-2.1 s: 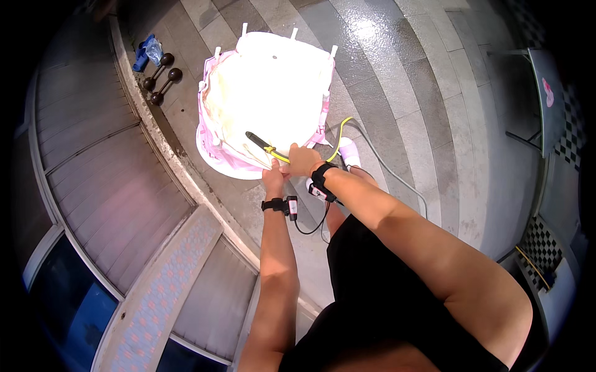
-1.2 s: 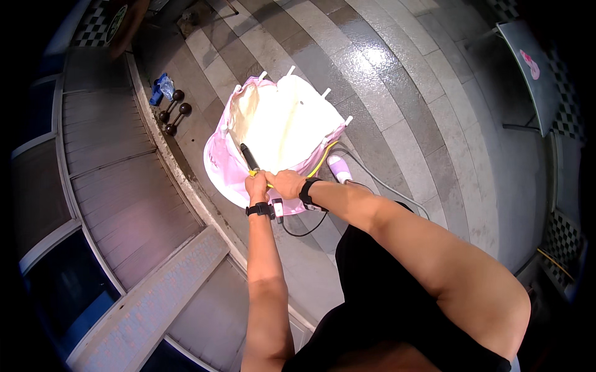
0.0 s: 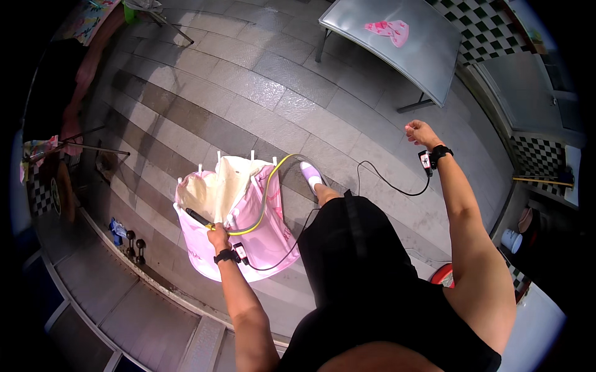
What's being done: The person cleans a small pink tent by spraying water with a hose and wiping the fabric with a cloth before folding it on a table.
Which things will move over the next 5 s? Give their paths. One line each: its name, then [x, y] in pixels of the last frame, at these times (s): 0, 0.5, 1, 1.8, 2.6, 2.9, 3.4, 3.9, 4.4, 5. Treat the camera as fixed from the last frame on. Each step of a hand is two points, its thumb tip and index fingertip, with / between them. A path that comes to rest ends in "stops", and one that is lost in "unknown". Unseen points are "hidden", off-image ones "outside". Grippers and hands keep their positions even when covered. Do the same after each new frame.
pink fabric tent with cream lining: [237, 216] [237, 213] [240, 200] [239, 204] [234, 200] [230, 202] [231, 204] [231, 205] [230, 202] [233, 206]
hose with black and yellow spray nozzle: [200, 219] [235, 204] [250, 233] [255, 220] [250, 223] [245, 224] [248, 231] [244, 231] stops
small pink cloth: [389, 32] [389, 32] [389, 32] [369, 27] [237, 194] [239, 201] [252, 219] [248, 202] [255, 184] [289, 190]
left hand: [220, 224]/[221, 227] [250, 216]/[251, 216] [261, 242]/[264, 240] [265, 228]/[261, 234] [262, 232]/[252, 237] [258, 233]/[248, 235] [254, 236]/[243, 238] [250, 235]/[239, 235] [250, 228]/[240, 228] [250, 234]/[241, 234]
right hand: [406, 129]/[407, 131] [453, 142]/[452, 146] [371, 47]/[375, 44] [373, 18]/[376, 16] [245, 197]/[241, 198] [247, 206]/[241, 206] [254, 222]/[245, 224] [256, 203]/[250, 210] [264, 196]/[259, 194] [301, 191]/[301, 191]

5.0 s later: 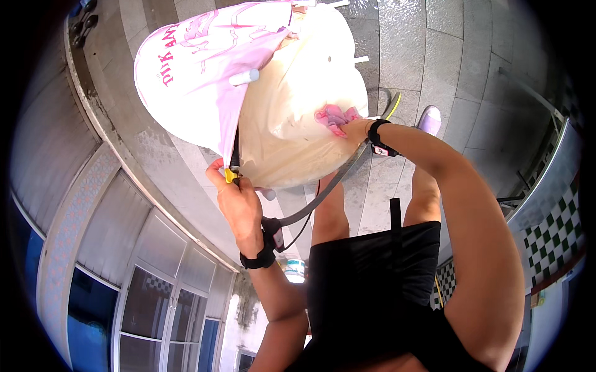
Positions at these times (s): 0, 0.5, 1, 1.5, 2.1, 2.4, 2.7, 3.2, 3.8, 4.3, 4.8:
pink fabric tent with cream lining: [253, 91] [257, 89] [266, 84] [256, 90] [250, 84] [240, 85] [230, 79] [226, 82] [212, 86] [223, 71] [232, 72]
hose with black and yellow spray nozzle: [235, 156] [236, 160] [253, 155] [229, 158] [231, 160] [246, 156] [233, 147] [238, 144] [237, 110] [236, 95] [236, 82]
small pink cloth: [335, 118] [262, 136] [344, 96] [247, 104] [255, 93] [266, 28] [223, 81] [235, 44] [240, 62] [243, 74] [257, 34]
left hand: [240, 181]/[223, 164] [243, 184]/[230, 165] [256, 180]/[239, 164] [238, 183]/[226, 168] [239, 186]/[229, 175] [249, 196]/[239, 184] [241, 182]/[230, 176] [247, 181]/[226, 169] [247, 138]/[231, 139] [248, 98]/[241, 90] [230, 104]/[228, 106]
right hand: [349, 144]/[347, 138] [283, 156]/[260, 152] [333, 122]/[333, 122] [238, 130]/[225, 123] [255, 98]/[253, 85] [254, 27]/[252, 20] [214, 80]/[209, 76] [226, 34]/[221, 32] [217, 57]/[226, 57] [221, 69]/[230, 68] [261, 17]/[252, 18]

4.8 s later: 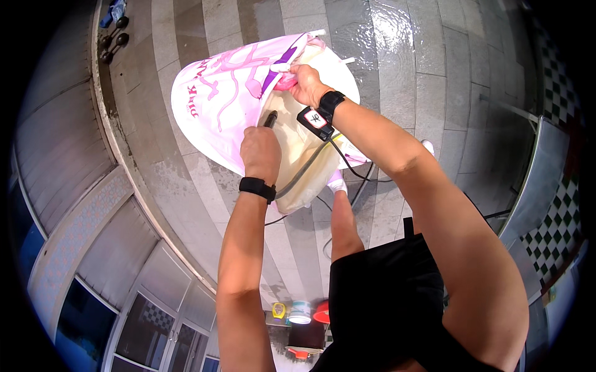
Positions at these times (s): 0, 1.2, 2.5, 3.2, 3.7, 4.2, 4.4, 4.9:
pink fabric tent with cream lining: [265, 112] [278, 107] [284, 105] [282, 99] [288, 97] [276, 112] [262, 117] [211, 140]
small pink cloth: [286, 81] [300, 47] [376, 137] [302, 89] [514, 103] [552, 134] stops
left hand: [264, 140]/[261, 141] [260, 138]/[252, 144] [271, 139]/[262, 146] [270, 137]/[262, 145] [270, 136]/[262, 141] [272, 136]/[268, 136] [279, 137]/[274, 138] [296, 127]/[285, 134]
right hand: [290, 66]/[282, 66] [298, 50]/[302, 39] [367, 153]/[372, 149] [304, 95]/[296, 91] [532, 112]/[526, 103] [447, 105]/[438, 104] [305, 158]/[304, 141] [285, 150]/[286, 133]

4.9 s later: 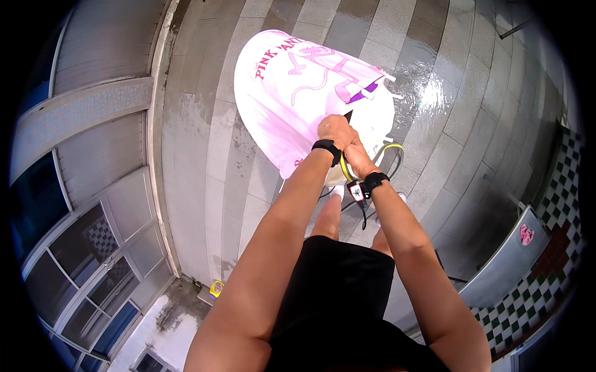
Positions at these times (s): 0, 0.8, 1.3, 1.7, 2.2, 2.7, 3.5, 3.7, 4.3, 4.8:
pink fabric tent with cream lining: [309, 100] [310, 101] [308, 103] [312, 106] [311, 107] [312, 110] stops
hose with black and yellow spray nozzle: [347, 118] [344, 111] [397, 108] [403, 84] [382, 161] [375, 164] [315, 168] [316, 177] [296, 164] [297, 143]
left hand: [356, 130]/[343, 130] [344, 136]/[344, 136] [350, 148]/[350, 147] [352, 160]/[351, 160] [354, 162]/[353, 162] [356, 161]/[355, 159] [350, 168]/[338, 154] [355, 176]/[345, 164] [335, 257]/[329, 254] [332, 264]/[326, 262]
right hand: [339, 141]/[342, 130] [365, 119]/[373, 116] [417, 115]/[420, 113] [422, 95]/[428, 96] [395, 167]/[406, 161] [389, 167]/[399, 158] [327, 171]/[338, 160] [325, 178]/[334, 167] [307, 171]/[318, 159] [311, 152]/[322, 137]

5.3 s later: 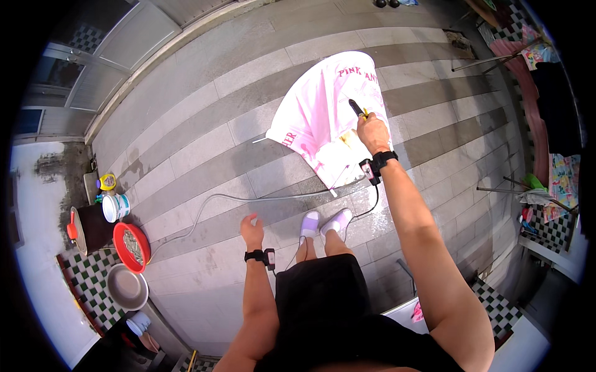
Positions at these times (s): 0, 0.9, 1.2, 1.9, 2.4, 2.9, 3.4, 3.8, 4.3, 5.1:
hose with black and yellow spray nozzle: [358, 110] [406, 134] [374, 159] [324, 203] [334, 236] [312, 225] [337, 232] [358, 240] [360, 243] [346, 232]
left hand: [259, 220]/[255, 215] [253, 213]/[250, 209] [247, 211]/[244, 207] [230, 247]/[227, 242] [232, 277]/[227, 271] [222, 287]/[217, 282] [220, 287]/[216, 282] [219, 288]/[215, 283] [220, 286]/[217, 280] [225, 286]/[221, 279]
right hand: [361, 117]/[370, 119] [409, 142]/[414, 146] [379, 171]/[386, 173] [330, 211]/[339, 209] [338, 245]/[346, 242] [316, 237]/[325, 232] [337, 239]/[344, 237] [357, 248]/[362, 247] [360, 250]/[364, 249] [347, 241]/[353, 238]

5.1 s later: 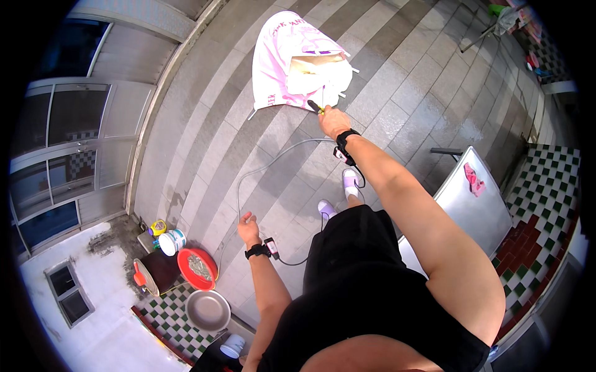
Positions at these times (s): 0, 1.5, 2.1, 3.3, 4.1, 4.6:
pink fabric tent with cream lining: [298, 63] [298, 63] [298, 63] [299, 63] [292, 68] [287, 72]
hose with black and yellow spray nozzle: [316, 108] [316, 47] [332, 58] [359, 79] [366, 80] [349, 58]
left hand: [254, 217]/[250, 214] [256, 216]/[252, 213] [258, 213]/[254, 211] [300, 57]/[299, 66] [266, 63]/[272, 62] [268, 87]/[272, 88]
right hand: [321, 113]/[329, 111] [320, 56]/[330, 55] [336, 64]/[346, 65] [364, 88]/[370, 91] [371, 89]/[376, 93] [356, 64]/[361, 69]

